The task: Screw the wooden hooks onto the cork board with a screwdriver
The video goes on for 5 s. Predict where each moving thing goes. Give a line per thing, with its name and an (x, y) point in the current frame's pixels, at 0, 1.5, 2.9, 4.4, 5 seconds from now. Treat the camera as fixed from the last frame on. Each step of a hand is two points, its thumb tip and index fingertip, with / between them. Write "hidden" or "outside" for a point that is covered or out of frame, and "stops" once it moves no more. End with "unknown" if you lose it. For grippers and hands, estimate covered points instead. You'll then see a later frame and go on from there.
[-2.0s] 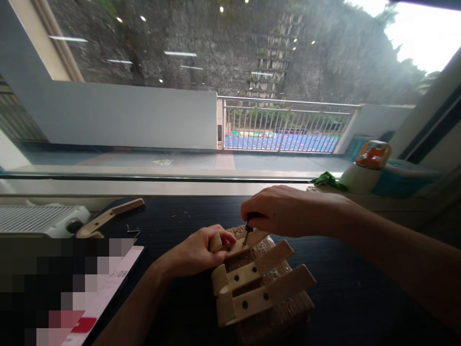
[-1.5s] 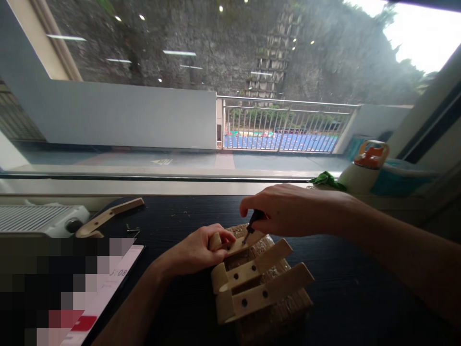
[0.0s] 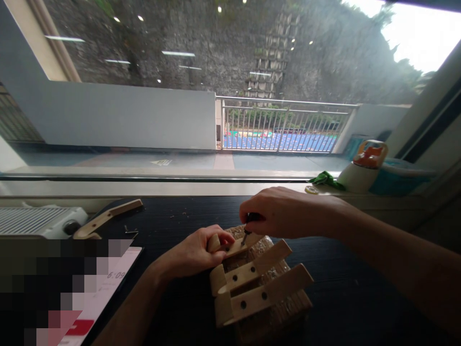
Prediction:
right hand: (254, 224)/(254, 229) (257, 224)/(254, 229) (256, 226)/(242, 213) (251, 226)/(245, 220) (247, 220)/(250, 222)

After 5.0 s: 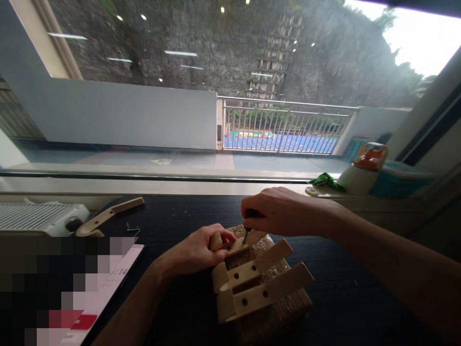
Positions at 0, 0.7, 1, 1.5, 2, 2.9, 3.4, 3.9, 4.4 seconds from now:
black-handled screwdriver: (249, 227) (265, 228) (266, 228) (272, 222) (259, 231) (265, 228) (267, 221) (262, 226) (256, 227)
right hand: (249, 219)/(253, 221) (270, 225)/(267, 228) (272, 226)/(268, 230) (273, 222)/(271, 226) (264, 227)/(260, 230) (268, 224)/(266, 229) (266, 221)/(268, 229) (262, 223)/(263, 226) (260, 225)/(259, 229)

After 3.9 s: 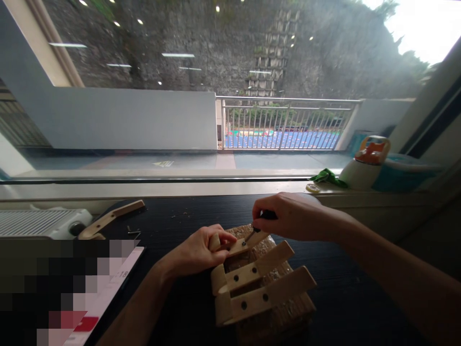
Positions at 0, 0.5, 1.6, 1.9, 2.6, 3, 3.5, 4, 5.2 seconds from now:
black-handled screwdriver: (258, 226) (252, 227) (248, 227) (245, 222) (247, 223) (245, 227) (245, 225) (247, 223) (250, 224)
right hand: (258, 223)/(260, 225) (255, 225)/(255, 229) (250, 228)/(249, 234) (242, 221)/(243, 223) (245, 225)/(247, 222) (251, 223)/(246, 228) (253, 222)/(243, 226) (252, 226)/(243, 217) (254, 221)/(253, 227)

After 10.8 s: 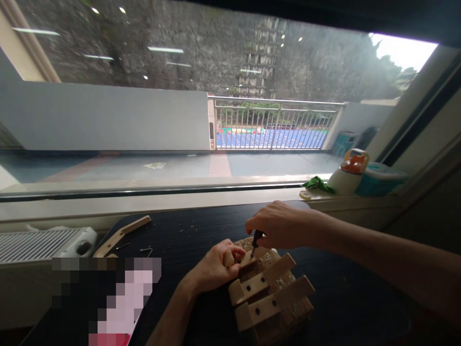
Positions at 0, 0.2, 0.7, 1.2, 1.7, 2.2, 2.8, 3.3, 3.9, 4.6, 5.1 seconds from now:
right hand: (261, 239)/(253, 238) (263, 238)/(262, 245) (263, 242)/(250, 237) (258, 241)/(260, 243) (261, 241)/(261, 246) (264, 241)/(257, 242) (266, 243)/(257, 240) (259, 242)/(261, 244) (259, 238)/(262, 244) (260, 237)/(262, 245) (268, 238)/(258, 242)

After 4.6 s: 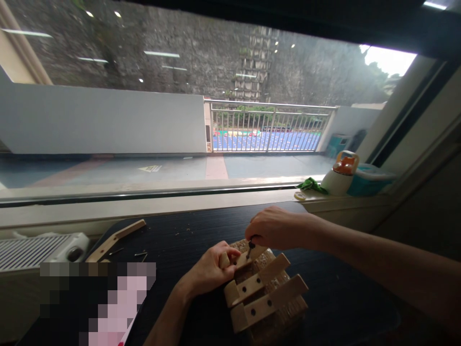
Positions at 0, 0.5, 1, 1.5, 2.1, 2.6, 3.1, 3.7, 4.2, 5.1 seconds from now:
left hand: (236, 267)/(243, 262) (235, 267)/(243, 261) (235, 268)/(243, 262) (236, 267)/(244, 262) (235, 267)/(244, 262) (236, 268)/(244, 262) (239, 268)/(243, 257) (240, 332)/(236, 316) (219, 309)/(219, 302) (239, 270)/(240, 259)
right hand: (255, 238)/(257, 246) (262, 239)/(253, 243) (260, 244)/(256, 242) (256, 242)/(257, 248) (257, 242)/(255, 247) (258, 243)/(251, 245) (252, 243)/(251, 241) (258, 244)/(250, 248) (261, 246)/(251, 249) (257, 243)/(249, 238)

